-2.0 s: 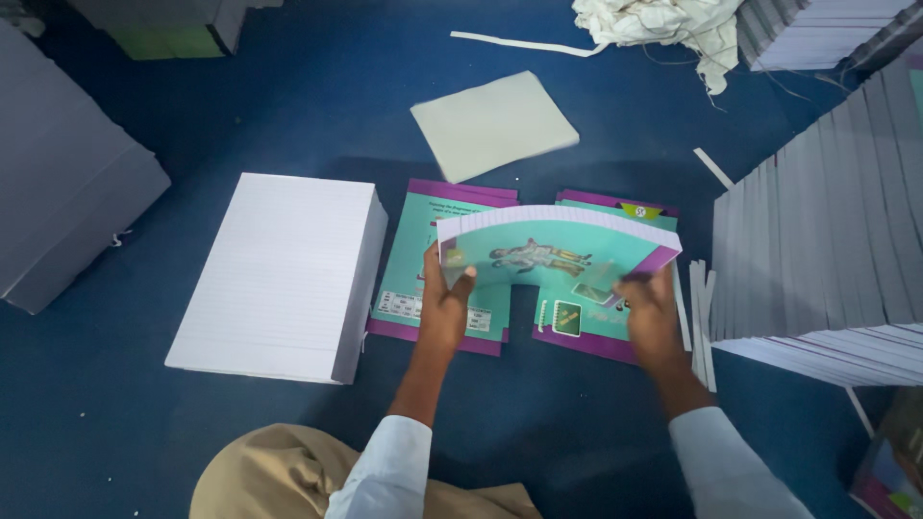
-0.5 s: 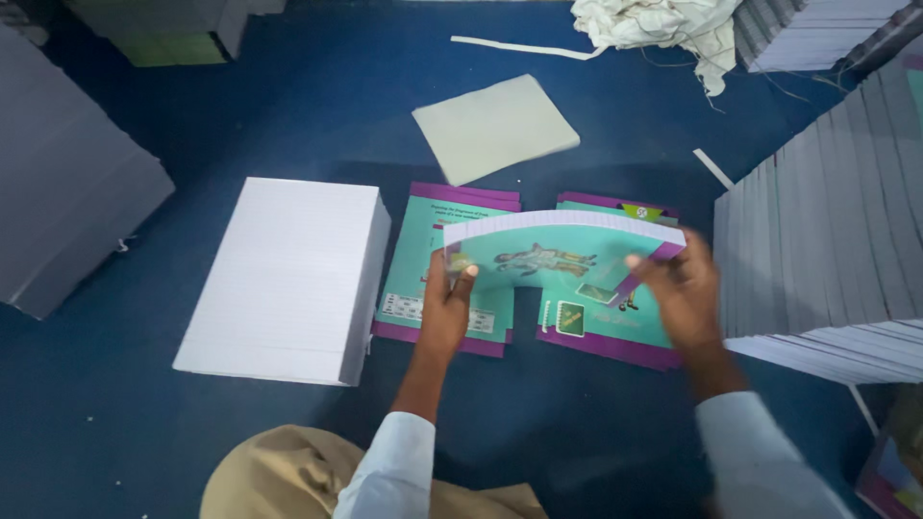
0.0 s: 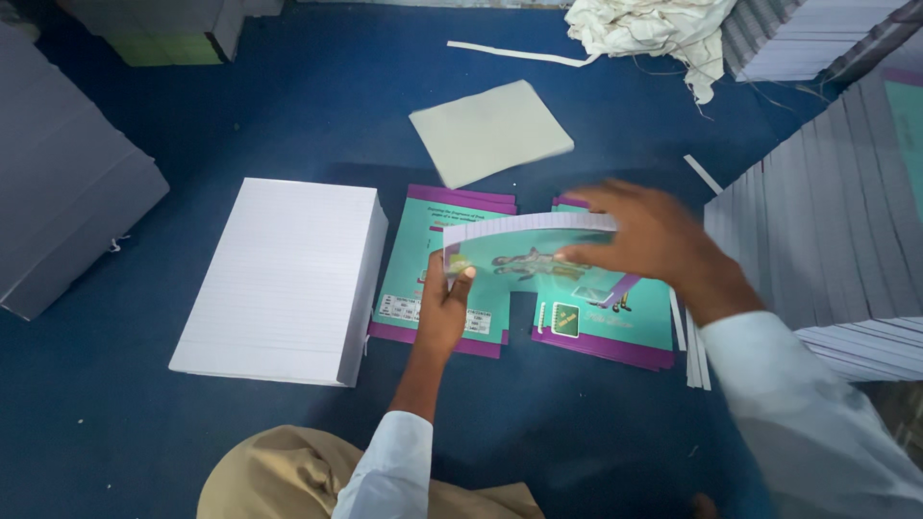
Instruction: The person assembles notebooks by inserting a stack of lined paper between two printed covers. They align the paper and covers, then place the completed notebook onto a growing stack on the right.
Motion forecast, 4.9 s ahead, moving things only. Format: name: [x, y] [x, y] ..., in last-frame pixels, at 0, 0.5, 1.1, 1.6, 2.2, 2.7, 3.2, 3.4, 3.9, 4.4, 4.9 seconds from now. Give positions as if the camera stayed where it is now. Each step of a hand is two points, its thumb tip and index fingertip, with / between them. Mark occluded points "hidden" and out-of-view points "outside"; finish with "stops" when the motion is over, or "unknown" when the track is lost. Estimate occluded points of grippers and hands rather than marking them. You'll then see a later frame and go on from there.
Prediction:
assembled teal and purple notebook: [548, 262] [538, 264] [560, 282] [584, 232] [666, 230] outside outside outside outside outside outside
left hand: [474, 266]/[461, 245] [475, 267]/[461, 243] [477, 258]/[467, 238] [522, 290]/[530, 278] [574, 285]/[558, 239] [818, 201]/[788, 163] outside/[873, 171] [909, 211]/[861, 180] [886, 219]/[843, 194] [885, 222]/[827, 191] [889, 222]/[841, 197]
right hand: [569, 264]/[574, 200] [550, 253]/[551, 227] [551, 257]/[545, 235] [619, 213]/[614, 187] [716, 206]/[704, 192] outside outside outside outside outside outside

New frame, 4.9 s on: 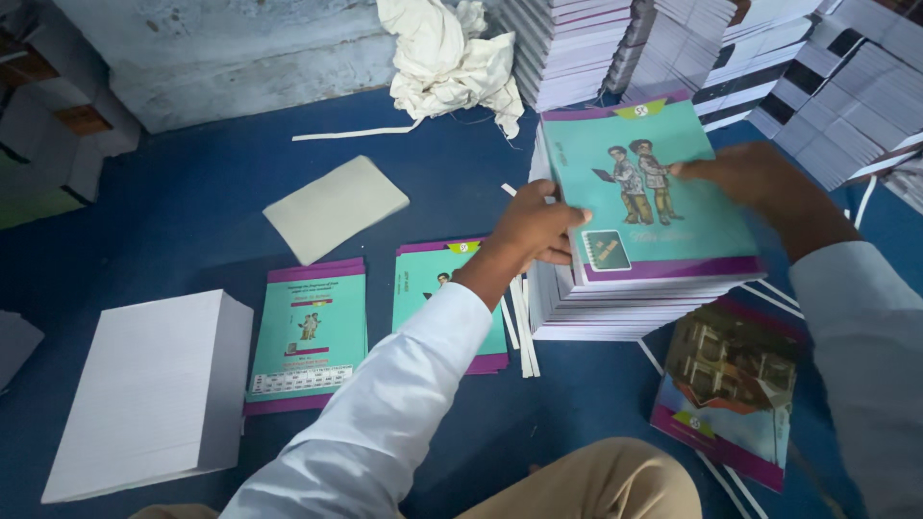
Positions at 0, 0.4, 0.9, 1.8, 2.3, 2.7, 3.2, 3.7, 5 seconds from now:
assembled teal and purple notebook: [646, 187] [648, 192] [644, 191] [642, 189] [639, 186] [640, 185] [639, 183] [639, 177] [652, 158]
left hand: [588, 214]/[575, 199] [588, 216]/[563, 193] [589, 202]/[556, 220] [628, 189]/[581, 198] [608, 182]/[579, 202] [603, 160]/[585, 182] [567, 170]/[588, 195] [589, 176]/[569, 217] [384, 287]/[397, 283]
right hand: [678, 176]/[695, 183] [676, 177]/[703, 184] [670, 177]/[695, 189] [680, 152]/[659, 190] [729, 152]/[691, 212] [722, 154]/[679, 211] [661, 283]/[689, 159] [637, 305]/[625, 204] [437, 331]/[443, 297]

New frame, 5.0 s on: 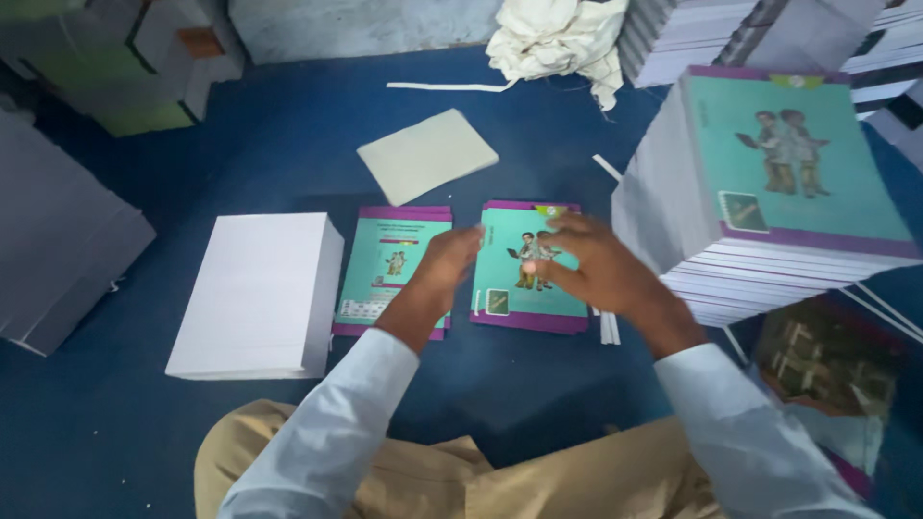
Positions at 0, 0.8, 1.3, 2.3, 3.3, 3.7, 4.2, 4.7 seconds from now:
left hand: [478, 229]/[483, 230] [433, 309]/[434, 301] [441, 335]/[432, 310] [329, 281]/[297, 274] [311, 289]/[292, 279] [313, 288]/[290, 278] [310, 289]/[300, 280] [316, 286]/[302, 276]
right hand: [534, 274]/[540, 245] [518, 317]/[529, 293] [526, 331]/[539, 301] [522, 326]/[530, 293] [524, 330]/[533, 297] [523, 329]/[532, 297] [507, 300]/[514, 276] [350, 258]/[348, 266]

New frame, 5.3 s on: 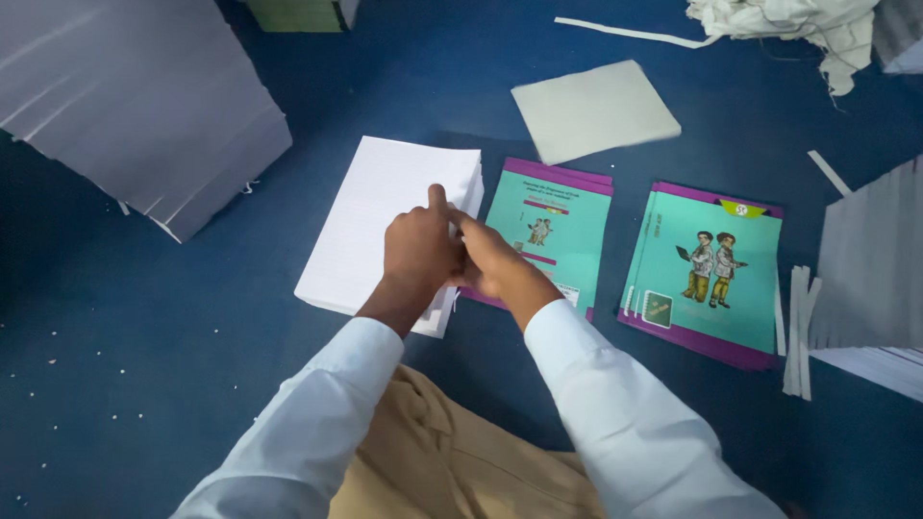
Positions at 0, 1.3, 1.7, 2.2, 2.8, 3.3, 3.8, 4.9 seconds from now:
bundle of lined paper: [392, 223] [443, 183] [509, 196] [584, 269] [636, 322] [673, 254] [625, 280] [559, 286]
left hand: [456, 241]/[434, 208] [316, 190]/[325, 164] [407, 226]/[423, 165] [517, 265]/[554, 230] [543, 305]/[581, 278] [590, 282]/[607, 245] [572, 245]/[576, 230] [536, 277]/[515, 264]
right hand: [450, 206]/[439, 229] [503, 207]/[496, 192] [586, 225]/[572, 211] [661, 273]/[632, 257] [679, 291]/[630, 268] [669, 299]/[690, 234] [680, 268]/[675, 249] [612, 331]/[614, 310]

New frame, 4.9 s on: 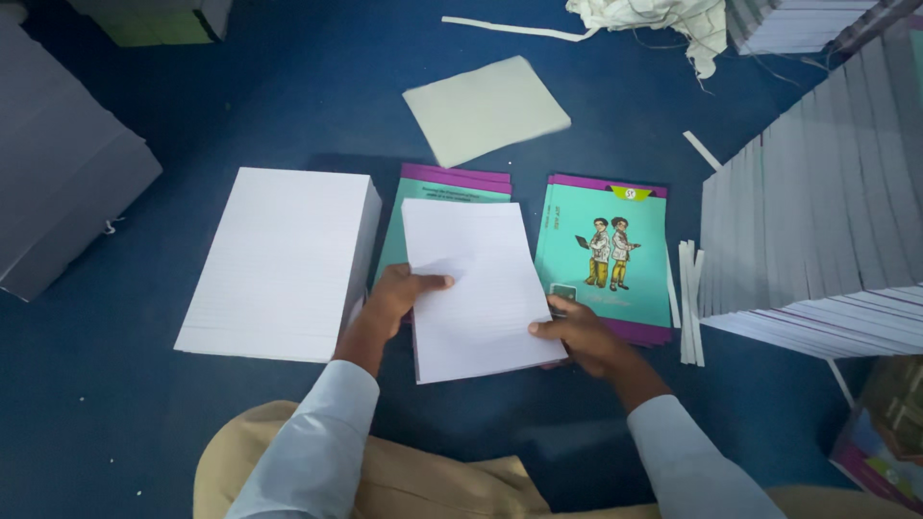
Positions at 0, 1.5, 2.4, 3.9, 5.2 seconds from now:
bundle of lined paper: [477, 288] [471, 288] [440, 301] [471, 295] [473, 285]
teal front cover with two cartoon students: [604, 255] [604, 255] [501, 269] [477, 288] [476, 283]
left hand: [451, 284]/[432, 272] [443, 280]/[423, 275] [438, 262]/[435, 268] [441, 266]/[439, 270] [445, 264]/[442, 256]
right hand: [530, 327]/[534, 304] [574, 326]/[576, 310] [490, 346]/[489, 339] [537, 296]/[547, 288] [530, 305]/[548, 282]

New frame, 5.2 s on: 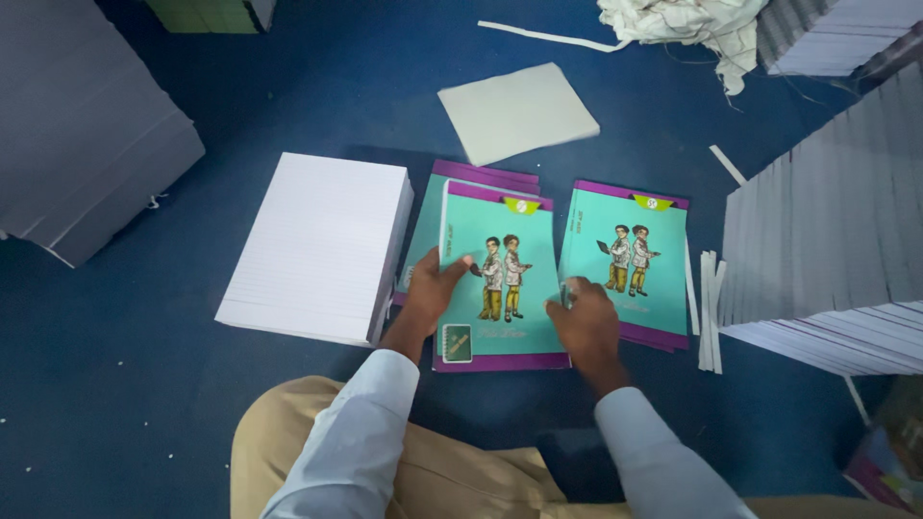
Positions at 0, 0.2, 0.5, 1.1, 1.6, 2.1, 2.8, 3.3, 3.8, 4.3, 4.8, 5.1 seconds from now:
bundle of lined paper: [495, 281] [506, 273] [531, 277] [570, 285] [621, 278] [630, 282] [639, 275] [640, 276] [639, 276] [647, 272] [657, 269] [664, 269]
teal front cover with two cartoon students: [500, 278] [510, 270] [532, 274] [570, 282] [623, 273] [639, 265] [650, 260] [651, 259] [650, 259] [660, 254] [669, 253] [678, 250]
teal back cover with printed table: [431, 231] [431, 231] [431, 231] [431, 231] [431, 231] [431, 231] [431, 231] [511, 261] [502, 253] [511, 200] [540, 226] [542, 239]
thin white paper strip: hidden hidden hidden [459, 259] [459, 259] [471, 252] [521, 287] [530, 353] stops
left hand: [469, 259]/[466, 251] [478, 255]/[476, 241] [493, 254]/[490, 238] [529, 254]/[525, 241] [540, 293]/[542, 303] [472, 294]/[459, 266] [505, 333]/[507, 312] [514, 337]/[504, 306] [510, 324]/[493, 301] [484, 234]/[478, 238] [460, 220]/[464, 223] [462, 267]/[467, 262]
right hand: [549, 304]/[568, 283] [546, 289]/[571, 263] [567, 293]/[567, 270] [601, 310]/[600, 285] [647, 302]/[646, 278] [659, 298]/[664, 273] [668, 295]/[670, 270] [670, 294]/[671, 274] [668, 295]/[669, 273] [676, 290]/[676, 273] [686, 287]/[680, 270] [690, 288]/[684, 266]

